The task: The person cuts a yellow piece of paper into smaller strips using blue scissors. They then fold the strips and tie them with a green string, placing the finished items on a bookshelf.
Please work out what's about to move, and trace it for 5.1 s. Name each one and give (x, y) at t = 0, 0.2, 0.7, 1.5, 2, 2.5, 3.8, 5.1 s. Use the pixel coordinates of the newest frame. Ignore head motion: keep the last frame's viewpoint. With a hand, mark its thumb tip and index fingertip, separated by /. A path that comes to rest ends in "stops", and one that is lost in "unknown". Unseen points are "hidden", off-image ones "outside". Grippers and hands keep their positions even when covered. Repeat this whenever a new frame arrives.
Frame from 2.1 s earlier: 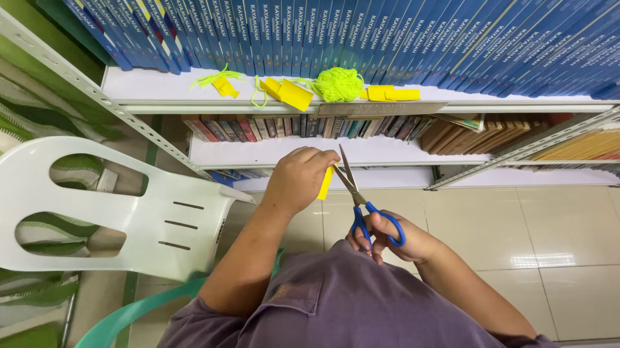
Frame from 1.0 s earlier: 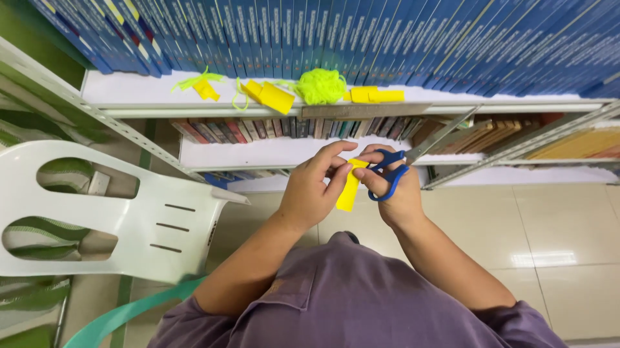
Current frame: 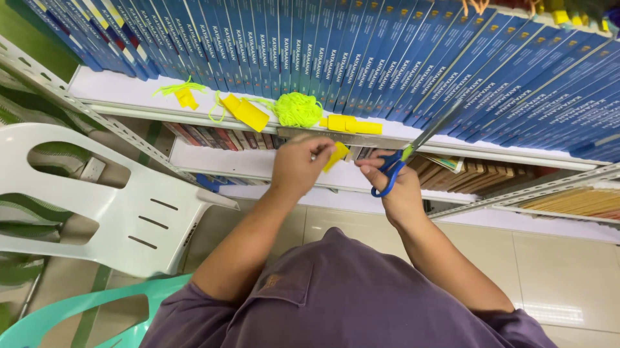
blue-handled scissors: (407, 154) (402, 155) (399, 155) (403, 159) (406, 159) (401, 151) (336, 199) (298, 212)
narrow yellow paper strip: (335, 156) (333, 137) (352, 122) hidden hidden (351, 117) stops
narrow yellow paper strip: (365, 128) (365, 128) (365, 128) (382, 131) (379, 134) (377, 127) (308, 165) (264, 181)
left hand: (332, 150)/(330, 143) (326, 128)/(323, 124) (338, 112)/(341, 118) (379, 134)/(377, 133) (373, 135)/(369, 137) (373, 130)/(377, 125) (299, 150)/(299, 140) (260, 173)/(260, 170)
right hand: (364, 171)/(362, 165) (364, 178)/(362, 176) (375, 175)/(376, 172) (378, 185)/(377, 182) (379, 183)/(377, 181) (374, 177)/(374, 176) (348, 230)/(349, 248) (332, 225)/(321, 273)

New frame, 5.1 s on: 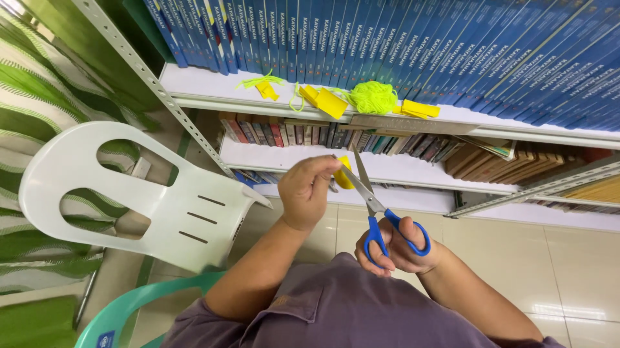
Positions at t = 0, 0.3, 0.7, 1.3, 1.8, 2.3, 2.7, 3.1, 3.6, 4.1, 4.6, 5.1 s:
blue-handled scissors: (374, 205) (369, 202) (373, 202) (365, 200) (364, 200) (365, 201) (369, 196) (378, 203) (441, 165) (468, 152) (506, 149) (476, 180)
narrow yellow paper strip: (343, 173) (344, 173) (349, 173) (348, 170) (347, 168) (350, 168) (343, 176) (325, 166) (368, 192) (392, 183) (425, 162) (427, 147)
left hand: (333, 165)/(334, 162) (332, 166)/(332, 161) (342, 169)/(342, 162) (342, 172)/(339, 168) (344, 172)/(340, 167) (344, 174)/(344, 167) (344, 172)/(341, 154) (320, 159)/(316, 137) (367, 183)/(365, 154) (396, 176)/(397, 148) (426, 172)/(421, 157) (423, 161)/(427, 161)
right hand: (417, 219)/(397, 268) (405, 223)/(386, 262) (407, 229)/(392, 262) (396, 230)/(380, 258) (386, 235)/(377, 249) (370, 235)/(377, 245) (400, 219)/(385, 254) (411, 231)/(387, 264) (379, 185)/(379, 174) (405, 179)/(407, 173) (437, 171)/(438, 151) (443, 164)/(443, 156)

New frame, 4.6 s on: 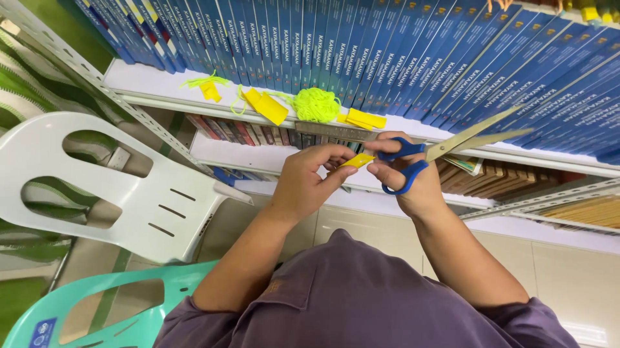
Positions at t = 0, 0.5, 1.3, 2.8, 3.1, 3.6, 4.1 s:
blue-handled scissors: (433, 152) (411, 182) (384, 164) (442, 172) (433, 153) (422, 147) (436, 165)
narrow yellow paper strip: (357, 161) (367, 148) (356, 127) (396, 150) (395, 167) (358, 146) (363, 117)
left hand: (355, 170)/(351, 156) (362, 161)/(369, 161) (352, 157)/(356, 157) (383, 173)/(381, 166) (376, 188)/(373, 181) (343, 150)/(343, 141) (339, 128)/(356, 114)
right hand: (371, 171)/(372, 151) (382, 164)/(381, 157) (383, 184)/(413, 185) (407, 202)/(407, 183) (389, 172)/(394, 155) (379, 156)/(386, 146) (397, 165)/(411, 157)

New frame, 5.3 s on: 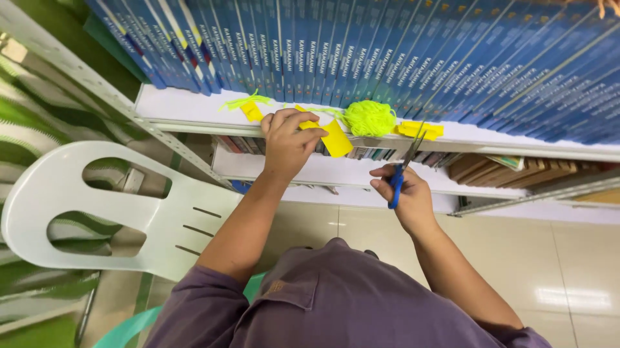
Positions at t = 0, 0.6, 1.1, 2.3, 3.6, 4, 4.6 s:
blue-handled scissors: (403, 166) (412, 166) (426, 174) (455, 211) (463, 214) (462, 213) (468, 213)
wide yellow paper piece: (335, 138) (372, 171) (376, 158) (438, 168) (432, 171) (439, 179) (440, 180)
left hand: (318, 138)/(323, 137) (342, 157)/(353, 153) (368, 149)/(371, 148) (430, 161)/(430, 149) (420, 167)/(416, 154) (426, 168)/(427, 159) (425, 173)/(428, 167)
right hand: (372, 184)/(374, 176) (377, 180)/(382, 175) (394, 199)/(399, 203) (473, 243)/(458, 256) (510, 246)/(470, 272) (511, 236)/(474, 271) (530, 225)/(487, 273)

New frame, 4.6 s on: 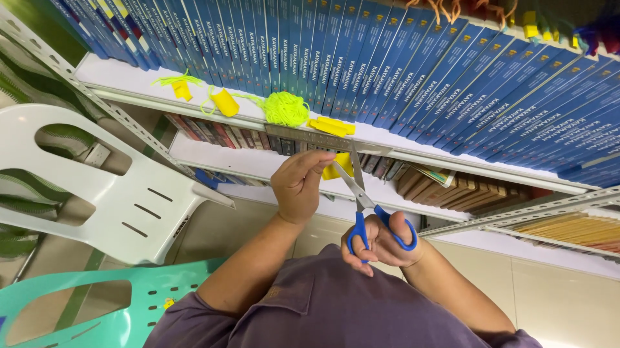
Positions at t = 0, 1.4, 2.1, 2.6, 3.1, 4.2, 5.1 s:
blue-handled scissors: (364, 201) (371, 210) (409, 166) (356, 210) (318, 167) (315, 177) (331, 211)
wide yellow paper piece: (338, 166) (324, 162) (344, 193) (328, 161) (297, 138) (276, 143) (307, 174)
left hand: (328, 160)/(329, 153) (318, 144)/(323, 138) (338, 182)/(341, 156) (323, 175)/(332, 177) (288, 163)/(295, 163) (271, 160)/(274, 163) (289, 169)/(299, 152)
right hand: (408, 213)/(377, 259) (377, 246)/(395, 243) (354, 186)/(357, 177) (339, 179)/(334, 170) (315, 188)/(339, 181) (327, 194)/(336, 196) (316, 186)/(326, 187)

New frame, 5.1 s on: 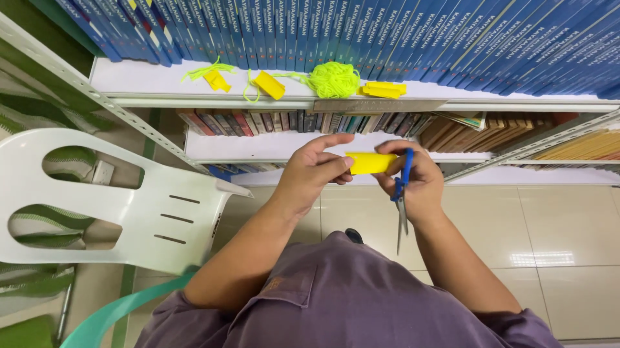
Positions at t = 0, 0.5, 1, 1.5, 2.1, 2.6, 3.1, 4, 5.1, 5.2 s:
blue-handled scissors: (400, 198) (450, 158) (442, 141) (410, 134) (373, 147) (373, 128) (349, 140) (381, 135) (336, 175) (338, 175)
wide yellow paper piece: (371, 163) (413, 142) (387, 100) (397, 91) stops
wide yellow paper piece: (269, 85) (269, 85) (269, 85) (269, 85) (274, 89) (322, 124) (310, 150) (320, 124) (304, 127) (308, 129)
left hand: (347, 162)/(352, 141) (387, 143)/(384, 140) (368, 99)/(351, 95) (272, 123)/(272, 108) (264, 103)/(272, 95) (307, 155)/(319, 143) (318, 148)/(314, 125) (318, 128)/(314, 106) (304, 122)/(305, 110) (308, 124)/(308, 110)
right hand: (376, 174)/(391, 174) (424, 154)/(439, 152) (425, 155)/(439, 150) (390, 167)/(396, 163) (350, 177)/(360, 172) (331, 148)/(340, 132) (332, 159)/(335, 151) (331, 163)/(335, 163) (345, 203)/(346, 228) (348, 205)/(348, 228)

